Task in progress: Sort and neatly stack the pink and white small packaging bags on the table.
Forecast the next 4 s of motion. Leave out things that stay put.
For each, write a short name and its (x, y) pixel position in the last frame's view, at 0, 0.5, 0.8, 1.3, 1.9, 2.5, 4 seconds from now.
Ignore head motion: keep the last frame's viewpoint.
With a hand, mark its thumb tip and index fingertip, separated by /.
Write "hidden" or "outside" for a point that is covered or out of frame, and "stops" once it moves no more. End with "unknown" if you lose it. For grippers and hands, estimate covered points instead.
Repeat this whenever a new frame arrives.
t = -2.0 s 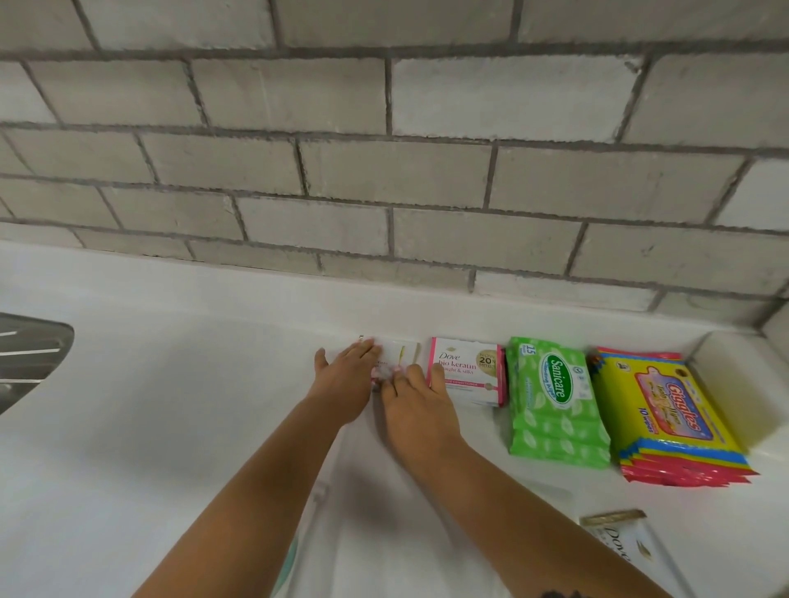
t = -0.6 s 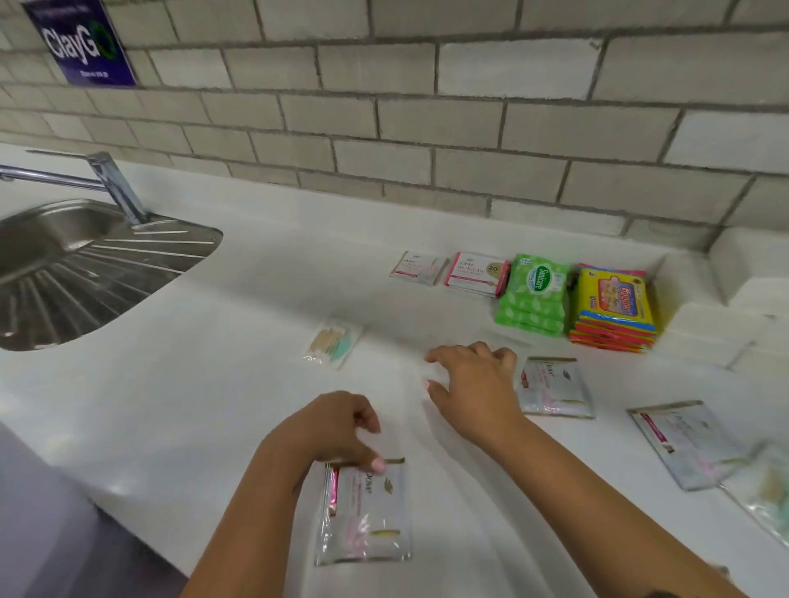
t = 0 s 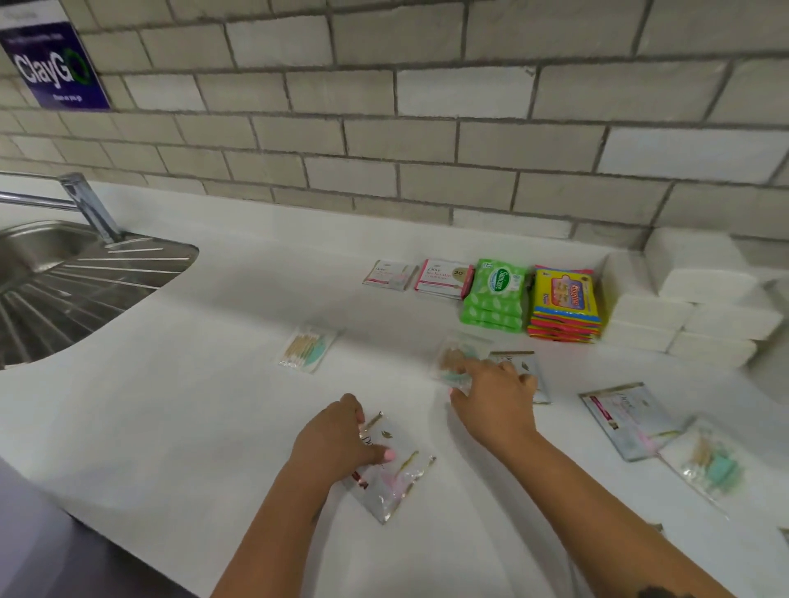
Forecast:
pink and white Dove sachet: (386, 469) (410, 433) (411, 429) (410, 425) (408, 434) (417, 381) (387, 266)
pink and white Dove sachet: (520, 375) (515, 374) (514, 370) (501, 348) (416, 412) (417, 377) (389, 264)
left hand: (394, 451)/(360, 422) (418, 414)/(378, 391) (420, 409)/(379, 386) (419, 409)/(379, 401) (414, 400)/(386, 408) (404, 381)/(402, 368) (377, 265)/(374, 265)
right hand: (455, 381)/(456, 359) (499, 392)/(503, 367) (536, 387)/(531, 351) (527, 370)/(510, 336) (450, 443)/(413, 423) (443, 384)/(435, 373) (402, 294)/(386, 279)

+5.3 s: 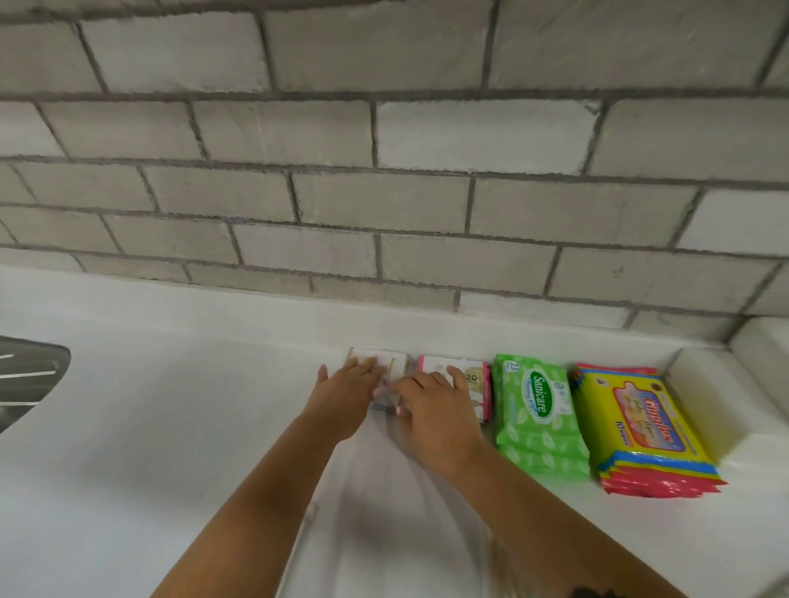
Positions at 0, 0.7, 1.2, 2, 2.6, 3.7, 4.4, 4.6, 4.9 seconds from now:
pink and white Dove sachet: outside outside outside outside outside outside (554, 513) (455, 441) (387, 377)
pink and white Dove sachet: outside outside outside outside outside outside (549, 496) (452, 429) (388, 371)
left hand: (368, 385)/(382, 353) (567, 495)/(567, 453) outside outside outside outside (541, 513)/(535, 486) (450, 445)/(464, 436) (369, 380)/(384, 377)
right hand: (401, 415)/(394, 403) (671, 555)/(646, 499) outside outside outside outside (580, 584)/(590, 510) (489, 494)/(478, 469) (408, 415)/(391, 401)

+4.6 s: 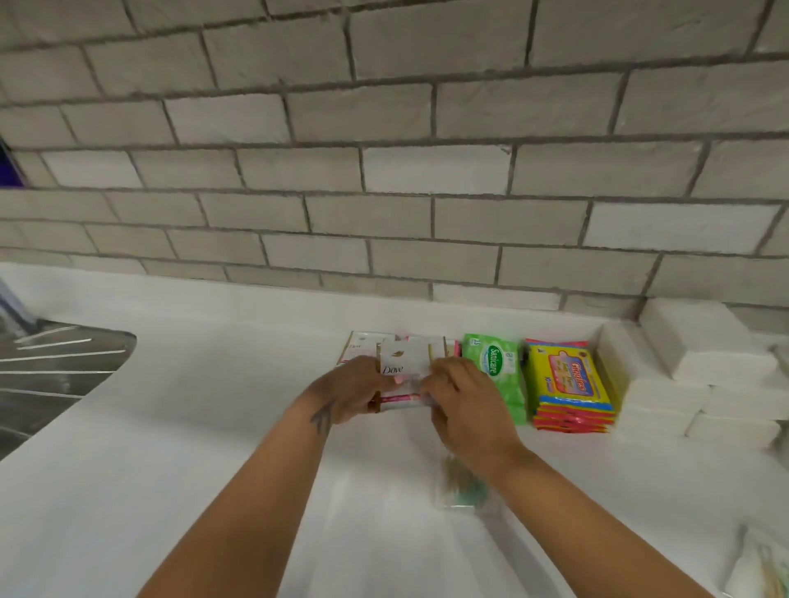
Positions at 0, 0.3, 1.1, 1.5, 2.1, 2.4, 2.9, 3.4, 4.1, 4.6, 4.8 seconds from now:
pink and white Dove sachet: (409, 374) (371, 342) (366, 345) (365, 346) hidden hidden hidden hidden hidden hidden hidden
pink and white Dove sachet: (411, 370) (374, 341) (369, 345) (369, 346) (363, 344) (363, 344) (363, 344) (363, 344) (363, 344) (363, 344) hidden
pink and white Dove sachet: outside outside outside outside outside outside outside outside (521, 494) (389, 363) (373, 344)
left hand: (410, 382)/(420, 377) (359, 346)/(371, 345) (351, 342)/(344, 339) (350, 342)/(347, 323) (419, 345)/(425, 327) (499, 413)/(499, 384) outside/(650, 584) outside (537, 486)/(526, 464) (369, 366)/(390, 354) (354, 338)/(357, 336)
right hand: (435, 414)/(421, 388) (387, 371)/(374, 359) (363, 358)/(365, 360) (376, 348)/(367, 341) (454, 372)/(450, 338) (544, 435)/(541, 394) (675, 537)/(658, 479) (728, 574)/(712, 508) (544, 485)/(543, 445) (417, 405)/(391, 379) (399, 382)/(375, 358)

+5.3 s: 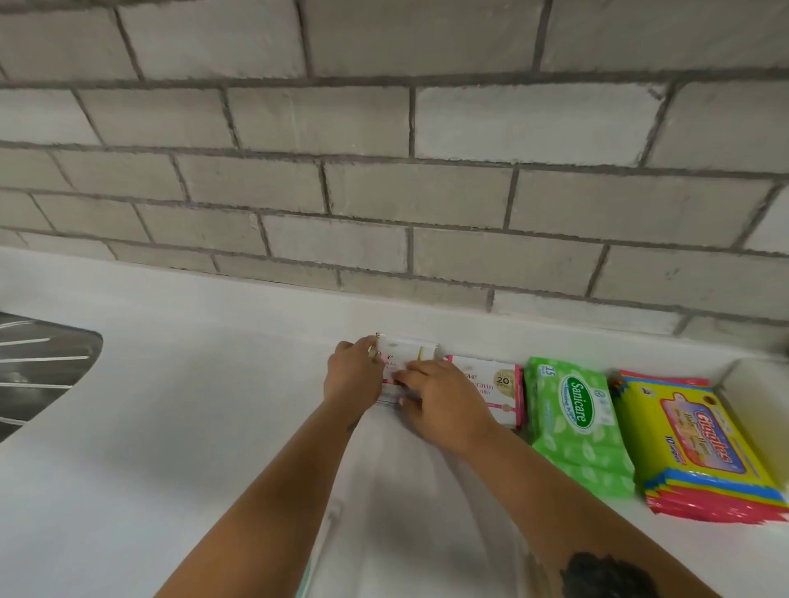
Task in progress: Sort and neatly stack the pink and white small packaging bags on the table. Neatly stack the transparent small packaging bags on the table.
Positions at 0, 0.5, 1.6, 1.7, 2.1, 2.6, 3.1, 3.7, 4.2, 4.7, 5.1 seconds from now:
clear bag of cotton swabs: (318, 551) (318, 551) (271, 590) (272, 589) (282, 578) (387, 532) (436, 517) (450, 477) (395, 448) (315, 384) (326, 371)
clear bag of cotton swabs: (554, 590) (554, 590) (554, 590) (554, 590) (554, 590) (553, 580) (538, 531) (459, 470) (399, 442) (318, 381) (329, 368)
left hand: (375, 353)/(374, 335) (380, 354)/(390, 337) (312, 542)/(252, 489) (313, 541)/(246, 494) (317, 552)/(261, 527) (404, 498)/(395, 516) (404, 469)/(423, 480) (474, 519)/(451, 461) (408, 471)/(385, 443) (315, 397)/(283, 366) (304, 371)/(294, 364)
right hand: (404, 396)/(396, 378) (416, 370)/(402, 343) (477, 445)/(473, 398) (502, 452)/(494, 404) (561, 500)/(541, 465) (554, 583)/(594, 494) (526, 553)/(552, 474) (453, 502)/(489, 442) (424, 481)/(451, 419) (342, 474)/(334, 443) (330, 424)/(325, 400)

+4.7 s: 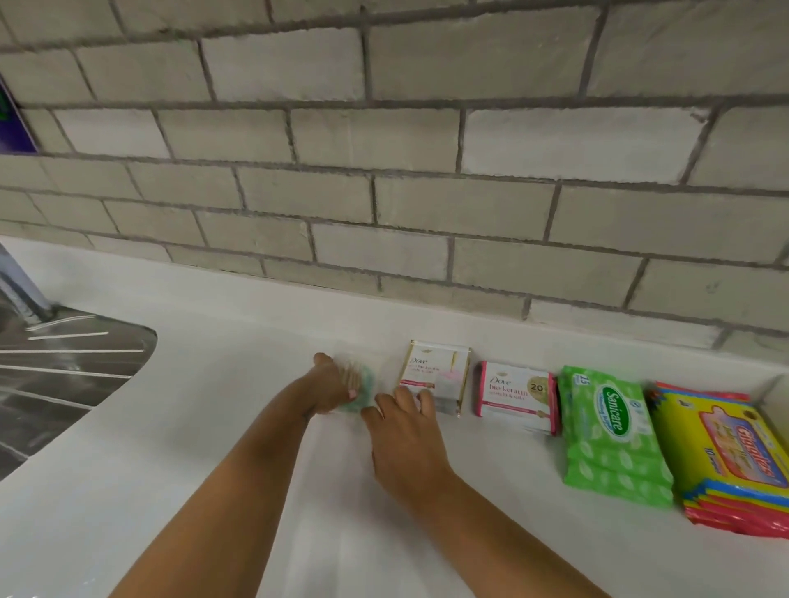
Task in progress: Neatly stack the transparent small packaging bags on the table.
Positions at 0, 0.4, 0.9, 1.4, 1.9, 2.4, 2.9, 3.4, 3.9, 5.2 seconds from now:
clear bag of cotton swabs: outside outside outside outside outside outside outside outside outside (513, 484)
left hand: (354, 395)/(324, 365) (344, 371)/(333, 364) (358, 354)/(336, 338) (458, 350)/(455, 332) outside outside outside outside outside (514, 454)/(514, 468)
right hand: (382, 468)/(374, 438) (369, 421)/(365, 399) (364, 421)/(364, 390) (478, 400)/(486, 361) outside unknown

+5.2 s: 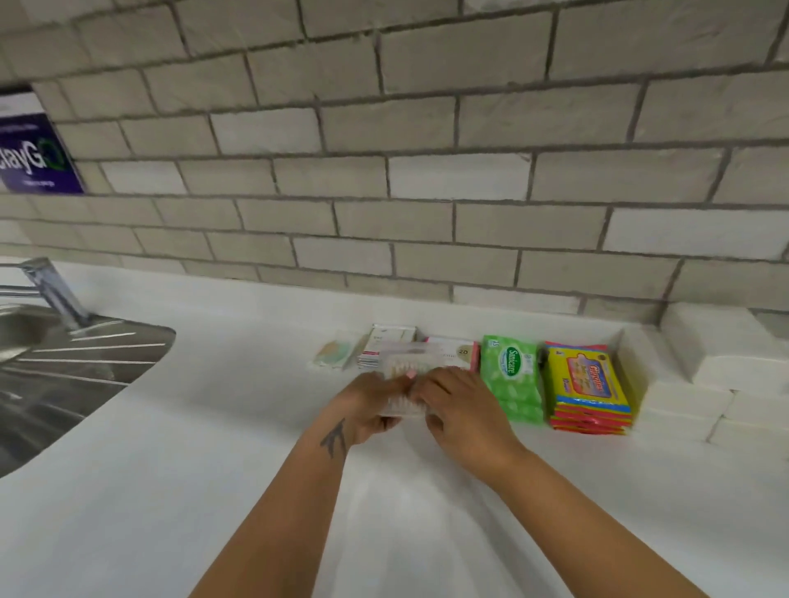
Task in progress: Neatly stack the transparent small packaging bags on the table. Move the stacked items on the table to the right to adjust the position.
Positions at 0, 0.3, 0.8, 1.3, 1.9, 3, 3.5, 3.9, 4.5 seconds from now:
clear bag of cotton swabs: (404, 382) (349, 345) (324, 343) (330, 346) hidden (479, 437) hidden hidden hidden
clear bag of cotton swabs: (408, 379) (351, 340) (325, 340) (331, 342) hidden (481, 433) hidden hidden hidden
left hand: (415, 374)/(414, 382) (335, 339)/(348, 343) (320, 328)/(316, 343) (320, 331)/(319, 343) (343, 299)/(342, 293) outside outside outside outside
right hand: (431, 412)/(413, 393) (367, 380)/(351, 360) (337, 361)/(326, 348) (317, 364)/(323, 345) (368, 334)/(371, 309) outside outside outside outside

